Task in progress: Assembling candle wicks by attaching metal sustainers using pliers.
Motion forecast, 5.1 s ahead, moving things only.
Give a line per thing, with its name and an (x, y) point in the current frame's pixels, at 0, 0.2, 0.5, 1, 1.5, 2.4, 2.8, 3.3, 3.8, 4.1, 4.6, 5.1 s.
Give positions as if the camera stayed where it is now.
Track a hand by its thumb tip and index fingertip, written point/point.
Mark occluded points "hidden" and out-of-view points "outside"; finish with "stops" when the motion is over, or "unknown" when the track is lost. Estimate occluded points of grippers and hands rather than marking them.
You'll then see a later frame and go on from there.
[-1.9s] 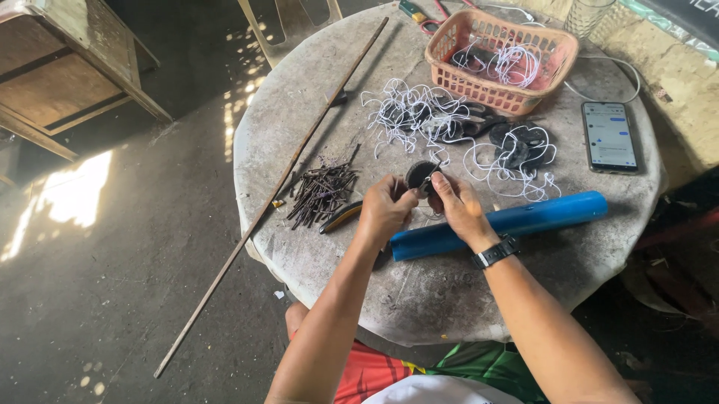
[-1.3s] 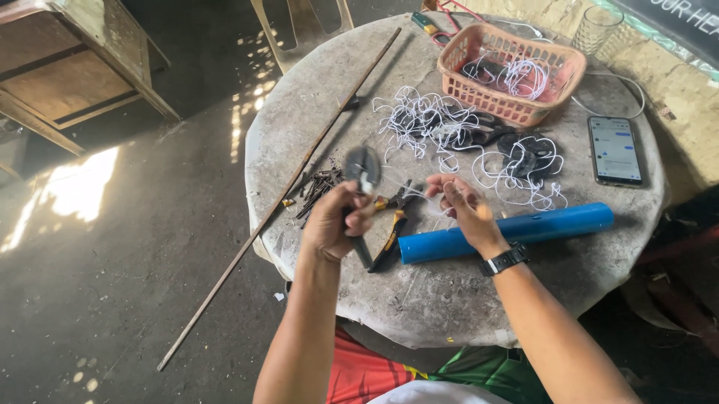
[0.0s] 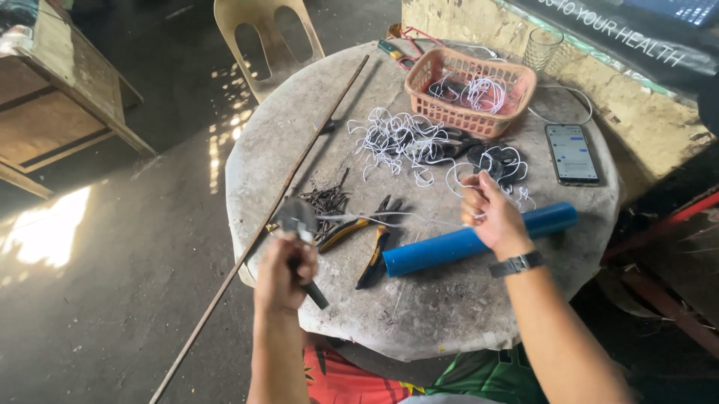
black round disc: (297, 219) (388, 227) (443, 173) hidden hidden hidden hidden hidden hidden hidden hidden hidden
black round disc: hidden hidden hidden hidden hidden (393, 150) (383, 182) (390, 197) (385, 217) (375, 222) (335, 234) (345, 235)
black-handled needle tool: (307, 283) (362, 287) (354, 283) (301, 274) (307, 270) (347, 233) (370, 213) (369, 229) (374, 235) (359, 247) (324, 264) (334, 265)
white string: (376, 217) (424, 228) (439, 206) hidden hidden hidden hidden hidden hidden hidden hidden hidden
left hand: (292, 232)/(300, 237) (376, 242)/(374, 246) (373, 228)/(373, 220) (313, 256)/(316, 252) (315, 258)/(320, 256) (331, 251)/(328, 226) (369, 217)/(376, 195) (378, 229)/(384, 207) (386, 227)/(384, 227) (369, 242)/(372, 231) (331, 258)/(334, 242) (341, 258)/(342, 242)
right hand: (483, 173)/(463, 179) (431, 225)/(416, 184) (422, 181)/(422, 165) (454, 142)/(456, 146) (422, 138)/(422, 137) (403, 145)/(409, 146) (388, 187)/(398, 182) (401, 207)/(409, 202) (395, 227)/(399, 223) (385, 231)/(387, 226) (437, 176)/(435, 171) (419, 51)/(424, 60)

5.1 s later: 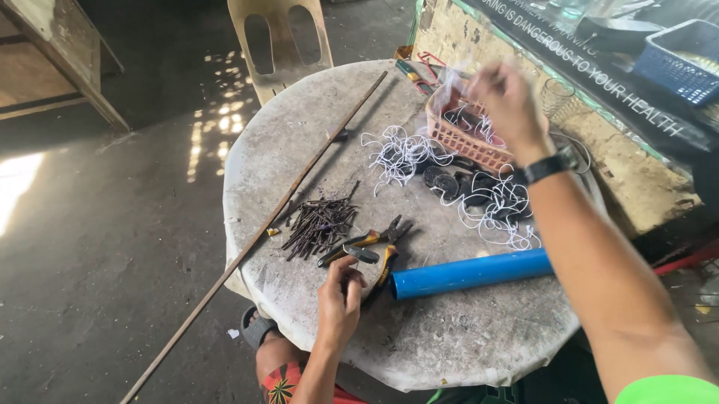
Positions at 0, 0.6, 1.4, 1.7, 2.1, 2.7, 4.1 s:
black round disc: (361, 254) (346, 251) (399, 225) (384, 192) (399, 230) (379, 241) (384, 255)
black-handled needle tool: (345, 284) (343, 279) (388, 259) (389, 231) (391, 259) (370, 267) (372, 279)
white string: (452, 90) (450, 146) (485, 191) (455, 214) (465, 198) (523, 184) (532, 200)
left hand: (354, 278)/(356, 260) (359, 267)/(357, 273) (425, 252)/(418, 245) (429, 224)/(417, 202) (424, 252)/(418, 250) (397, 256)/(402, 271) (401, 273)/(406, 271)
right hand: (473, 82)/(476, 90) (465, 136)/(460, 140) (503, 167)/(503, 170) (469, 211)/(467, 204) (515, 153)/(512, 156) (662, 107)/(659, 111) (654, 141)/(650, 146)

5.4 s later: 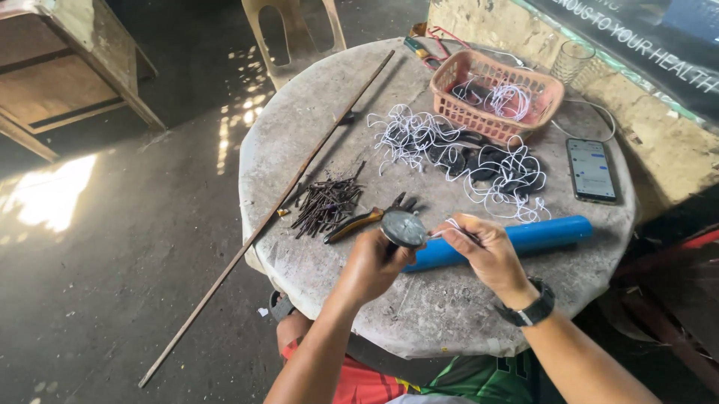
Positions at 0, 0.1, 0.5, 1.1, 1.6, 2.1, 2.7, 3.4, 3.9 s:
black round disc: (403, 229) (407, 228) (417, 236) (412, 231) (417, 226) (415, 217) (412, 221) (419, 202) (419, 199)
black-handled needle tool: (390, 252) (395, 253) (404, 259) (393, 254) hidden hidden (383, 293) hidden hidden
white string: (447, 228) (452, 222) (451, 219) (447, 228) (443, 226) (432, 215) (421, 224) (429, 210) (436, 215)
left hand: (420, 242)/(417, 257) (419, 248)/(413, 259) (421, 253)/(418, 266) (410, 241)/(414, 256) (409, 244)/(412, 246) (405, 244)/(411, 247) (408, 248)/(421, 241) (329, 206)/(329, 204) (349, 186)/(347, 177)
right hand: (442, 231)/(439, 241) (446, 222)/(441, 233) (457, 220)/(453, 227) (454, 230)/(455, 228) (428, 245)/(437, 225) (423, 231)/(428, 220) (423, 220)/(423, 226) (430, 200)/(432, 221) (430, 197)/(430, 216)

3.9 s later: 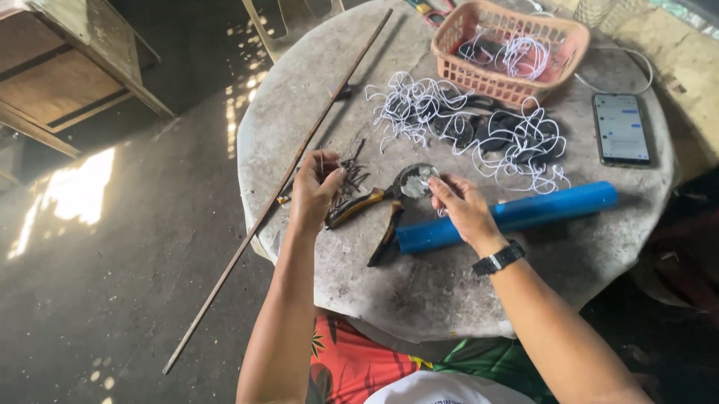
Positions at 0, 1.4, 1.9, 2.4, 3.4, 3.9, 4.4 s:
small dark stick: (322, 166) (399, 183) (403, 181) (404, 181) stops
left hand: (342, 172)/(338, 162) (410, 193)/(408, 198) (409, 190)/(407, 204) (406, 185)/(401, 191) (408, 192)/(398, 190) stops

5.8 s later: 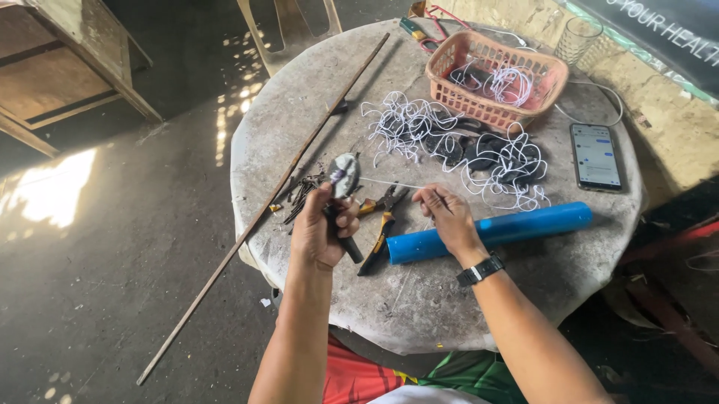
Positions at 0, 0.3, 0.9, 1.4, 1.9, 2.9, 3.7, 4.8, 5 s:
black round disc: (344, 175) (340, 186) (512, 148) (491, 128) hidden hidden hidden hidden hidden
black round disc: hidden hidden hidden hidden hidden (474, 155) (416, 194) (348, 207) (332, 219)
black-handled needle tool: (343, 233) (341, 243) (319, 277) (314, 267) (308, 261) (322, 263) hidden (337, 233) (328, 244)
white string: (390, 183) (398, 180) (520, 99) (514, 115) hidden hidden hidden hidden hidden
left hand: (327, 185)/(337, 196) (325, 193)/(337, 205) (317, 233)/(333, 231) (326, 249)/(335, 247) (318, 248)/(327, 245) (313, 247)/(324, 239) (401, 215)/(404, 209) (349, 224)/(349, 219) (330, 233)/(331, 231)
right hand: (422, 188)/(414, 202) (437, 175)/(425, 185) (533, 65)/(524, 77) (530, 100)/(523, 107) (477, 99)/(478, 99) (462, 168)/(477, 147) (432, 201)/(435, 189) (440, 192)/(443, 183) (453, 159)/(452, 157)

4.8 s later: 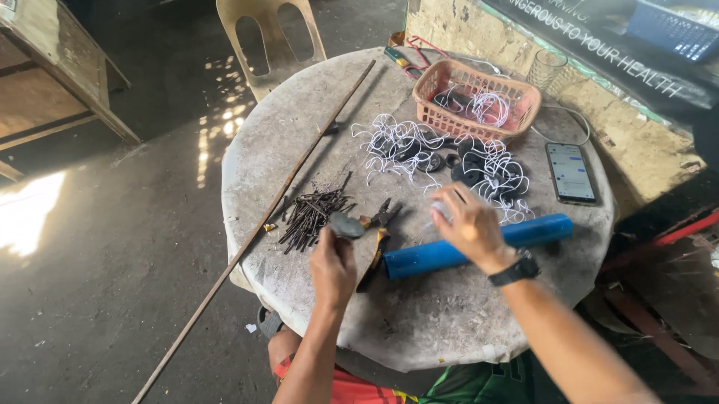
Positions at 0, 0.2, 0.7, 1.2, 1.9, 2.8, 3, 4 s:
black round disc: (346, 226) (330, 237) (330, 237) (326, 236) (323, 235) (316, 181) (363, 106) (316, 156)
black-handled needle tool: (336, 251) (326, 263) (324, 262) (322, 262) (319, 260) (360, 159) (372, 130) hidden
white string: hidden hidden hidden hidden (394, 100) (414, 81) (412, 83) (472, 146)
left hand: (347, 243)/(347, 238) (327, 252)/(329, 250) (327, 253)/(329, 255) (324, 250)/(326, 251) (321, 251)/(322, 248) (339, 185)/(334, 180) (398, 118)/(386, 103) (330, 171)/(319, 142)
right hand: (434, 208)/(437, 199) (444, 177)/(443, 175) (412, 147)/(408, 145) (403, 158)/(396, 155) (391, 72)/(392, 74) (426, 41)/(423, 42) (418, 70)/(417, 73) (571, 94)/(568, 100)

